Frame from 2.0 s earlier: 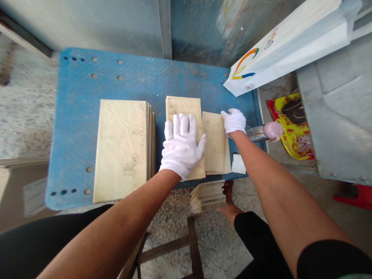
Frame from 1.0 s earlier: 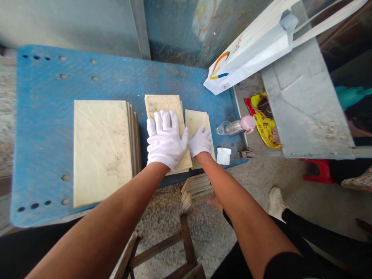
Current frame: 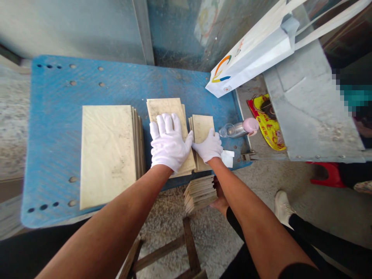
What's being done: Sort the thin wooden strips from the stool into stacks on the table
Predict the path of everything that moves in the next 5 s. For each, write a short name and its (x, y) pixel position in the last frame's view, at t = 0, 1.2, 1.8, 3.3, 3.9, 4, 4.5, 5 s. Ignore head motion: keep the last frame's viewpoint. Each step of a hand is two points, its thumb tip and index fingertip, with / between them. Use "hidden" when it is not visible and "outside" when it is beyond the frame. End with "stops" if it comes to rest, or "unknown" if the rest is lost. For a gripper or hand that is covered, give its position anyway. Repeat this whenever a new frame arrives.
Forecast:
thin pale wooden strip: hidden hidden hidden (204, 201) (208, 208) (210, 207) (217, 169) (212, 158)
left hand: (192, 133)/(174, 115) (194, 137)/(170, 114) (192, 140)/(172, 116) (195, 142)/(179, 119) (193, 142)/(178, 119) stops
right hand: (193, 142)/(212, 129) (191, 145)/(213, 131) (191, 144)/(213, 131) (192, 205)/(221, 191) (205, 205)/(234, 188) (209, 202)/(238, 185) (207, 149)/(228, 135) unknown

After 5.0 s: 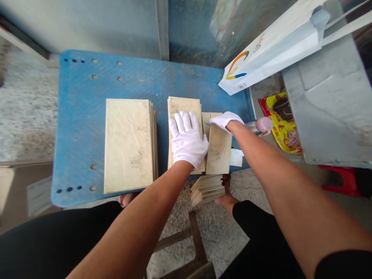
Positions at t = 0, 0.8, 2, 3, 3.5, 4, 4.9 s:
thin pale wooden strip: (222, 155) (216, 140) (213, 135) (213, 135) (213, 135) hidden hidden
thin pale wooden strip: hidden hidden (212, 195) (226, 161) (221, 146) (219, 143) (215, 139)

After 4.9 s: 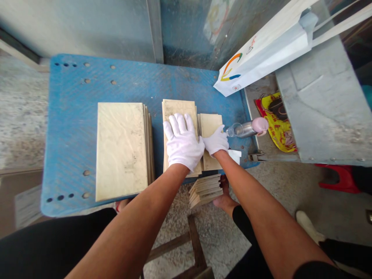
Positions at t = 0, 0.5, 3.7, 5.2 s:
thin pale wooden strip: (212, 141) (213, 142) (209, 132) (209, 132)
right hand: (199, 138)/(225, 126) (201, 136)/(225, 126) (204, 130)/(217, 125) (203, 168)/(228, 153)

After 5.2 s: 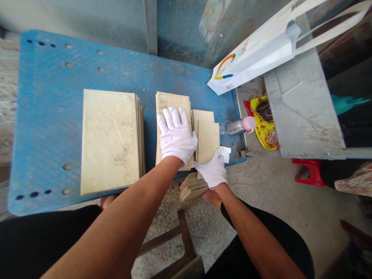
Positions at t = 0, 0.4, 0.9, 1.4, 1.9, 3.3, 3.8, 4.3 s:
thin pale wooden strip: (209, 148) (211, 145) (206, 134) (205, 133) (205, 133) (205, 133) (205, 133) hidden
thin pale wooden strip: hidden hidden hidden hidden (199, 192) (217, 157) (212, 145) (208, 136)
right hand: (195, 163)/(219, 150) (200, 159)/(222, 145) (195, 147)/(216, 136) (206, 154)/(221, 146) (187, 194)/(215, 180) (216, 134)/(230, 135) unknown

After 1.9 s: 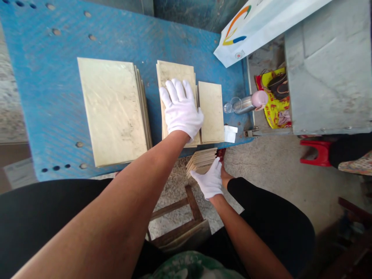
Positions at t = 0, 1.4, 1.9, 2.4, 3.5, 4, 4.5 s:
thin pale wooden strip: (203, 169) (223, 134) (217, 123) (213, 115) (211, 113) stops
right hand: (193, 170)/(219, 158) (224, 107)/(238, 110) unknown

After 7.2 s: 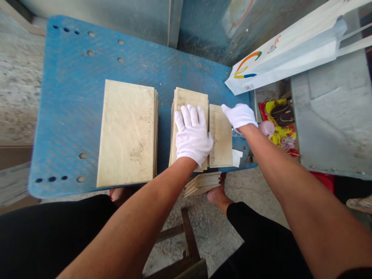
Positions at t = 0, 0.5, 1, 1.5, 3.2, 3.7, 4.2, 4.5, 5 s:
thin pale wooden strip: hidden hidden (207, 186) (207, 186) hidden hidden (221, 134) stops

